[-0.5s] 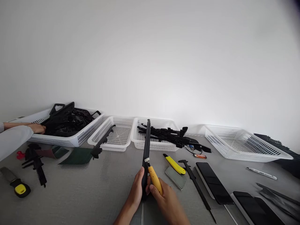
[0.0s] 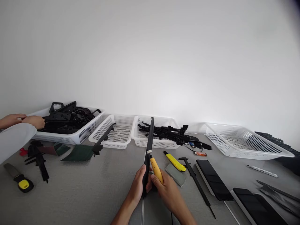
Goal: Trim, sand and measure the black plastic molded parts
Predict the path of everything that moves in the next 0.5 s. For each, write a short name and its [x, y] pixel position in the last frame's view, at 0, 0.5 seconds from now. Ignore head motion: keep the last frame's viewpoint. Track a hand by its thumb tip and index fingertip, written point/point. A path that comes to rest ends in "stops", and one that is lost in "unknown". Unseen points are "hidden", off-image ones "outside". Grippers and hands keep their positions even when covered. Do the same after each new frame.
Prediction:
long black plastic molded part: [148, 156] [142, 154]
yellow-handled trimming tool: [156, 170] [159, 199]
left hand: [146, 165]/[150, 177] [138, 161]/[148, 167]
right hand: [151, 173]/[149, 172] [154, 210]/[158, 214]

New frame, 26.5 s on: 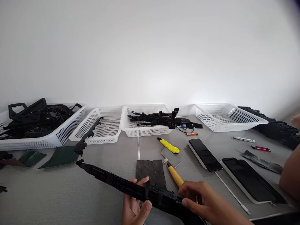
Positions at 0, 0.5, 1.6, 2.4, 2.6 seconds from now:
long black plastic molded part: [138, 192] [129, 192] [131, 190] stops
black caliper: [176, 199] [172, 192] [173, 187] [173, 184] [174, 182]
left hand: [144, 197]/[135, 180] [143, 197]/[132, 184] [142, 192]/[133, 182] stops
right hand: [181, 201]/[178, 198] [173, 199]/[167, 189] [172, 190]/[170, 185] [170, 188]/[169, 183] [172, 186]/[171, 182]

